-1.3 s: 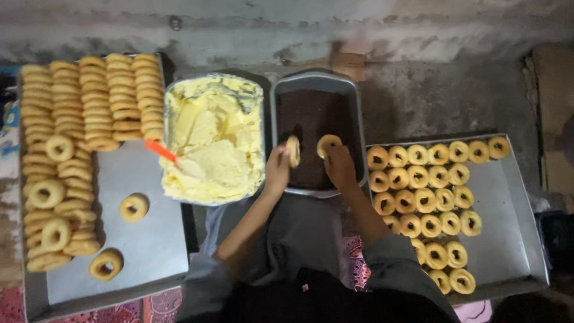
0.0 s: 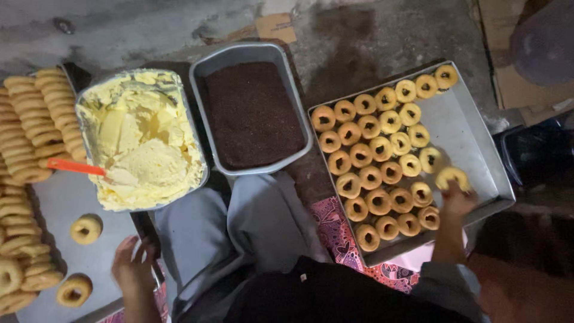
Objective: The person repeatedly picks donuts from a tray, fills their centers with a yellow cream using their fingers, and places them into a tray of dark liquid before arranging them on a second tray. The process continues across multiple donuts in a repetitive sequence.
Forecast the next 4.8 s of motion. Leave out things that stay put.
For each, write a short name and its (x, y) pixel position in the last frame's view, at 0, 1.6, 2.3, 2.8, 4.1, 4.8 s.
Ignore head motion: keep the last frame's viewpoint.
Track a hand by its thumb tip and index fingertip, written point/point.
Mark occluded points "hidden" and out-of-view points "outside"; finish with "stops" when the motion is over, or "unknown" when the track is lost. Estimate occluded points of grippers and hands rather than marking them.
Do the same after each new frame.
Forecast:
ring donut: (451, 179) (430, 184) stops
ring donut: (74, 292) (145, 238) (143, 227) (153, 222) (235, 123) (246, 128)
ring donut: (86, 230) (143, 233) (154, 219) (138, 196) (268, 120) (248, 123)
left hand: (130, 245)/(134, 236) (135, 237)/(138, 231) (133, 243)/(130, 227) (132, 230)/(144, 214) (230, 127)/(230, 124) (240, 129)/(250, 124)
right hand: (453, 172)/(462, 173) (208, 216)/(204, 197) (168, 218)/(166, 208) (153, 211)/(141, 206) (270, 124)/(270, 116) (256, 126)/(262, 108)

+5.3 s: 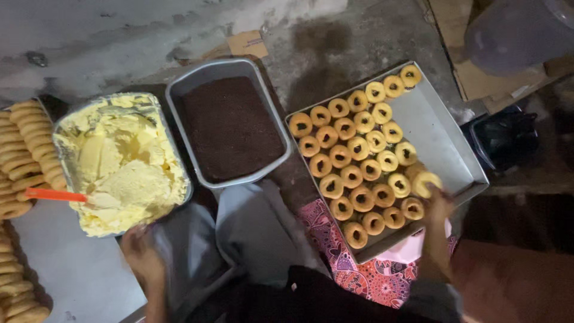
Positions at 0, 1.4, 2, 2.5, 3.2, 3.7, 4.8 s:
handful of donuts: (22, 310) outside (85, 279) (89, 296) stops
handful of donuts: outside outside outside outside (46, 273) (58, 273) (58, 273)
left hand: (147, 233)/(142, 227) outside (77, 266)/(46, 264) outside (26, 279)/(13, 275) outside (123, 255)/(134, 247)
right hand: (423, 182)/(426, 181) (349, 185)/(355, 171) (285, 178)/(281, 167) (300, 178)/(298, 170) (272, 182)/(270, 173) (269, 179)/(268, 173) (113, 227)/(99, 216)

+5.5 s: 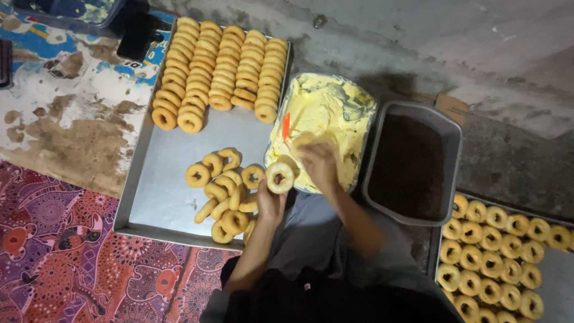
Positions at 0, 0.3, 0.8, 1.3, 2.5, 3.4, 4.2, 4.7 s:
ring donut: (279, 178) (278, 177) (297, 182) (392, 163) (546, 263) hidden hidden hidden
ring donut: (305, 144) (286, 159) (324, 160) (411, 173) (537, 260) (552, 257) stops
ring donut: hidden hidden hidden hidden hidden hidden (315, 227) (303, 223)
ring donut: hidden hidden hidden hidden hidden hidden (319, 208) (323, 225)
left hand: (263, 174)/(277, 166) (267, 178)/(275, 168) (282, 180)/(294, 171) (393, 166)/(387, 163) (358, 177)/(362, 167) (215, 227)/(199, 223) (318, 221)/(312, 198) (303, 213)/(320, 206)
right hand: (299, 165)/(297, 156) (289, 171)/(286, 162) (319, 176)/(320, 165) (416, 174)/(417, 171) (562, 267)/(556, 260) (572, 250)/outside (325, 212)/(323, 198) (328, 228)/(324, 207)

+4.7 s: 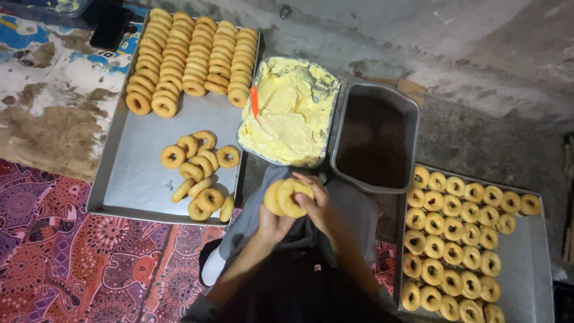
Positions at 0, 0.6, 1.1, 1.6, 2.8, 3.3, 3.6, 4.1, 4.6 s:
ring donut: (276, 198) (300, 175) (247, 173) (251, 170) (327, 163) (359, 132) (365, 139) (458, 194) (529, 244)
ring donut: (295, 197) (284, 180) (274, 131) (272, 131) (359, 146) (387, 143) (366, 137) (459, 192) (529, 242)
left hand: (277, 188)/(292, 181) (259, 182)/(276, 177) (231, 163)/(248, 161) (239, 165)/(249, 159) (316, 157)/(326, 154) (357, 132)/(359, 133) (352, 140)/(361, 138) (371, 149)/(368, 136) (321, 151)/(327, 139)
right hand: (298, 196)/(295, 179) (290, 181)/(308, 157) (275, 148)/(269, 136) (269, 146)/(264, 134) (354, 151)/(359, 151) (395, 146)/(395, 138) (373, 145)/(375, 131) (473, 200)/(464, 193) (538, 232)/(528, 231)

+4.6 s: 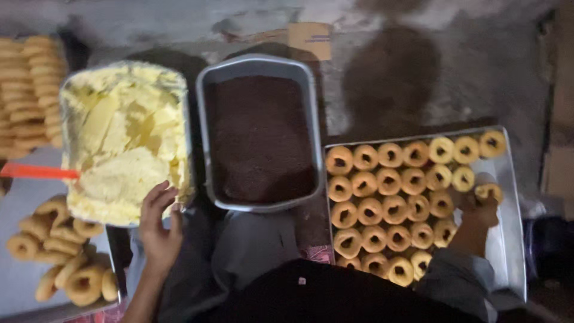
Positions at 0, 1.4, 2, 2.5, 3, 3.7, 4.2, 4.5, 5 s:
ring donut: (488, 193) (473, 172) stops
ring donut: hidden (77, 249) (111, 244) (104, 240) (88, 238) (202, 186) (244, 157) (258, 164) (474, 221)
ring donut: hidden (83, 243) (97, 196) (87, 205) (63, 251) (264, 162) (252, 162) (265, 163) (477, 218)
left hand: (174, 207)/(174, 191) (77, 250)/(60, 250) (86, 243)/(102, 237) (77, 241)/(93, 226) (73, 246)/(83, 230) (189, 188)/(199, 180) (231, 159)/(240, 153) (249, 164)/(260, 159) (170, 217)/(168, 209)
right hand: (495, 182)/(486, 179) (148, 287)/(124, 284) (105, 209)/(96, 197) (100, 218)/(82, 212) (85, 264)/(63, 258) (261, 166)/(261, 157) (262, 177)/(261, 164) (277, 170)/(286, 155) (479, 217)/(483, 216)

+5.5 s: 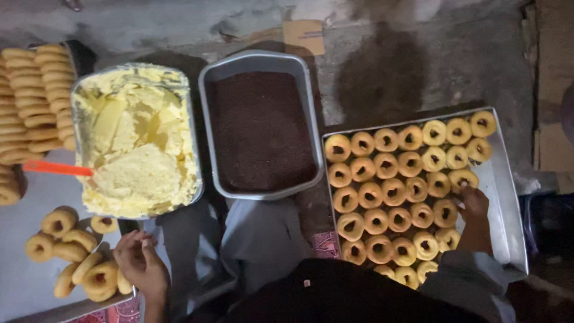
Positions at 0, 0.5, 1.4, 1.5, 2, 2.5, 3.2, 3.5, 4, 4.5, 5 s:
ring donut: (464, 180) (454, 188) stops
ring donut: hidden hidden (132, 251) (153, 268) (106, 241) (111, 234) (159, 207) (233, 175) (252, 161) (325, 157) (482, 216)
ring donut: hidden hidden (134, 244) (154, 262) (100, 188) (100, 205) (156, 208) (271, 156) (256, 161) (327, 152) (483, 212)
left hand: (145, 240)/(143, 235) (91, 298)/(79, 297) (129, 247)/(116, 242) (136, 255)/(140, 249) (76, 243)/(97, 230) (90, 239)/(103, 224) (148, 216)/(159, 200) (228, 177)/(235, 174) (239, 167)/(249, 161) (259, 163)/(245, 143) (123, 206)/(112, 200)
right hand: (459, 180)/(461, 181) (413, 172)/(446, 171) (146, 253)/(129, 235) (150, 246)/(140, 228) (107, 203)/(94, 195) (108, 218)/(95, 217) (176, 215)/(167, 207) (263, 161)/(265, 154) (257, 173)/(257, 161) (340, 162)/(332, 157) (489, 200)/(485, 200)

